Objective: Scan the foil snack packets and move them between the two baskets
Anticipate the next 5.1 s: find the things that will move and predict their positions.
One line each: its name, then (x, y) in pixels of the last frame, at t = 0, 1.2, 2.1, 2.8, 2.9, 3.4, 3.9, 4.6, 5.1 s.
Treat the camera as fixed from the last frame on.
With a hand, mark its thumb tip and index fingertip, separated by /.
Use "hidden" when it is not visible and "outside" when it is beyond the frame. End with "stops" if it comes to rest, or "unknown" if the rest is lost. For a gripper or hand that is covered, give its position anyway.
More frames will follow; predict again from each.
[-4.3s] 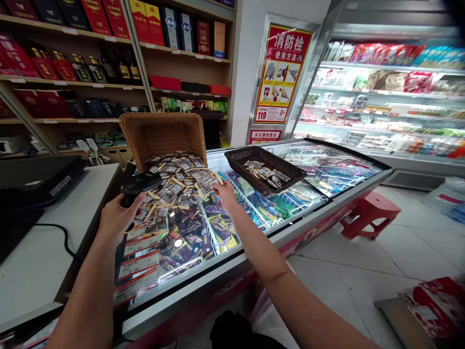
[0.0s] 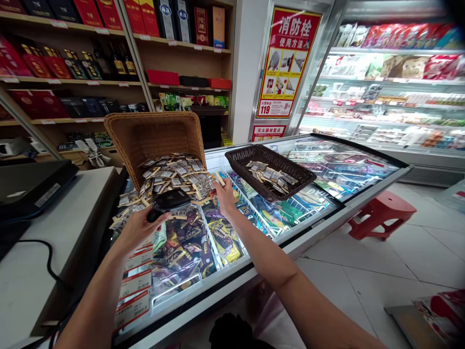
black handheld barcode scanner: (169, 202) hidden (122, 197) (148, 195) (154, 196) (146, 192) (175, 199) (173, 199) (165, 195)
foil snack packet: (204, 184) (256, 163) hidden hidden hidden hidden hidden hidden hidden
foil snack packet: hidden hidden hidden (213, 182) (213, 183) (212, 182) (213, 181) (215, 180) (238, 166)
right hand: (212, 180)/(219, 181) (253, 165)/(259, 168) (163, 211)/(166, 193) (219, 177)/(225, 179) (219, 176)/(225, 180) (219, 176)/(223, 179) (220, 174)/(224, 179) (221, 174)/(223, 178) (242, 164)/(243, 170)

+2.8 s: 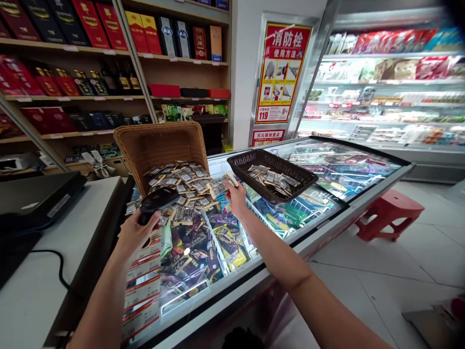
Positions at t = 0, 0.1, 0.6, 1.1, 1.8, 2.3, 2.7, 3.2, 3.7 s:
black handheld barcode scanner: (156, 202) (162, 201) (155, 198) (182, 204) (180, 204) (172, 201) (118, 197) (75, 210) (103, 202)
foil snack packet: (217, 187) (217, 188) (217, 187) (218, 185) (219, 185) (242, 171) (258, 172) hidden hidden
foil snack packet: hidden hidden hidden hidden hidden hidden hidden (142, 228) (177, 207)
left hand: (165, 211)/(157, 217) (171, 213)/(161, 218) (163, 205)/(164, 207) (186, 219)/(177, 226) (184, 219)/(175, 229) (177, 214)/(169, 224) (137, 200)/(130, 211) (89, 208)/(92, 219) (118, 200)/(116, 213)
right hand: (223, 181)/(229, 183) (223, 181)/(229, 184) (223, 181)/(227, 184) (225, 179)/(228, 183) (225, 179)/(227, 182) (245, 168)/(246, 174) (247, 169)/(250, 174) (133, 241)/(151, 232) (176, 209)/(185, 205)

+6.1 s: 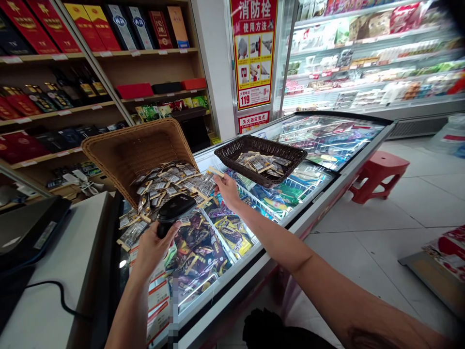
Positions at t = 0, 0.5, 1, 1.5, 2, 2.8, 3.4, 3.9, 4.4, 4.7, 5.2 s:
black handheld barcode scanner: (174, 209) (152, 207) (94, 222) (111, 219) (117, 216) (156, 210) (160, 210) (159, 209) (156, 208) stops
foil snack packet: (206, 184) (206, 182) (239, 155) hidden hidden hidden hidden hidden hidden hidden hidden
foil snack packet: hidden hidden hidden hidden (191, 206) (198, 193) (204, 182) (199, 186) stops
left hand: (181, 222)/(169, 236) (166, 220)/(156, 228) (114, 217)/(110, 233) (128, 217)/(124, 232) (134, 216)/(129, 230) (167, 221)/(159, 232) (169, 222)/(160, 233) (168, 223)/(160, 232) (163, 220)/(158, 233) stops
right hand: (212, 174)/(214, 180) (214, 169)/(217, 176) (237, 148)/(242, 148) (173, 225)/(179, 207) (191, 197)/(194, 190) unknown

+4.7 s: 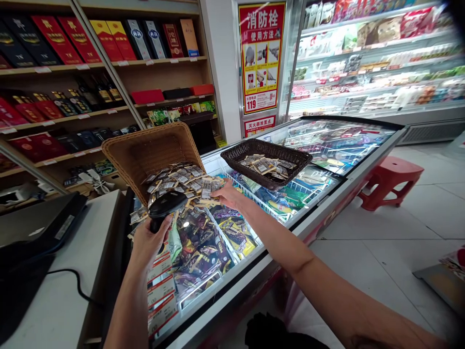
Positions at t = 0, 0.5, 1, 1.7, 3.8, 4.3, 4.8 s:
black handheld barcode scanner: (166, 205) (164, 205) (169, 205) (174, 206) (102, 220) (145, 214) (186, 209)
foil snack packet: hidden hidden hidden hidden hidden (180, 199) (216, 190)
left hand: (174, 216)/(167, 226) (172, 215)/(167, 226) (176, 217)/(169, 227) (181, 220)/(172, 231) (114, 220)/(118, 231) unknown
right hand: (207, 191)/(214, 179) (210, 176)/(218, 183) (210, 179)/(213, 182) (212, 179)/(214, 179) (142, 230)/(148, 218) (186, 198)/(190, 192) (224, 183)/(228, 181)

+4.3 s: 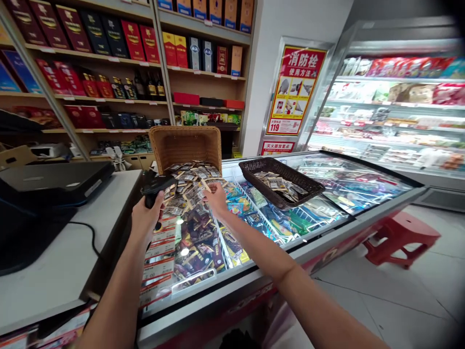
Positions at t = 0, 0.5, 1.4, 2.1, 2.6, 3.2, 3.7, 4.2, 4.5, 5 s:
black handheld barcode scanner: (170, 194) (204, 200) (204, 199) (146, 184) (138, 189) (128, 194) (184, 194) (193, 197) stops
foil snack packet: (198, 191) (229, 192) (228, 192) hidden hidden hidden hidden hidden hidden hidden
foil snack packet: hidden hidden hidden hidden hidden (174, 206) (220, 188) (221, 187) stops
right hand: (203, 191)/(208, 187) (239, 188)/(243, 187) (240, 187)/(244, 187) unknown

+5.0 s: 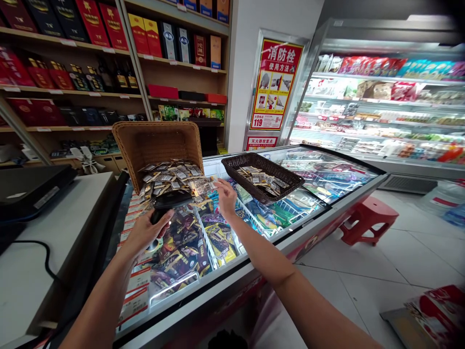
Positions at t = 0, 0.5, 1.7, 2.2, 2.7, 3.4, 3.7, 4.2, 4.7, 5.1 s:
black handheld barcode scanner: (170, 201) (174, 202) hidden (135, 195) (152, 197) (170, 200) (174, 201) (179, 204) (181, 201) (188, 189)
foil snack packet: (206, 188) (210, 186) (247, 171) hidden hidden hidden hidden hidden hidden hidden
foil snack packet: hidden hidden hidden hidden (194, 186) (210, 187) (212, 186) (212, 187) (219, 175) (269, 166)
right hand: (218, 185)/(212, 186) (217, 182)/(222, 186) (244, 173)/(247, 175) (189, 198)/(188, 194) (197, 186)/(203, 186) (217, 179)/(224, 177) (221, 177)/(226, 177) (222, 178)/(226, 177) (231, 173)/(231, 171) (263, 177)/(268, 174)

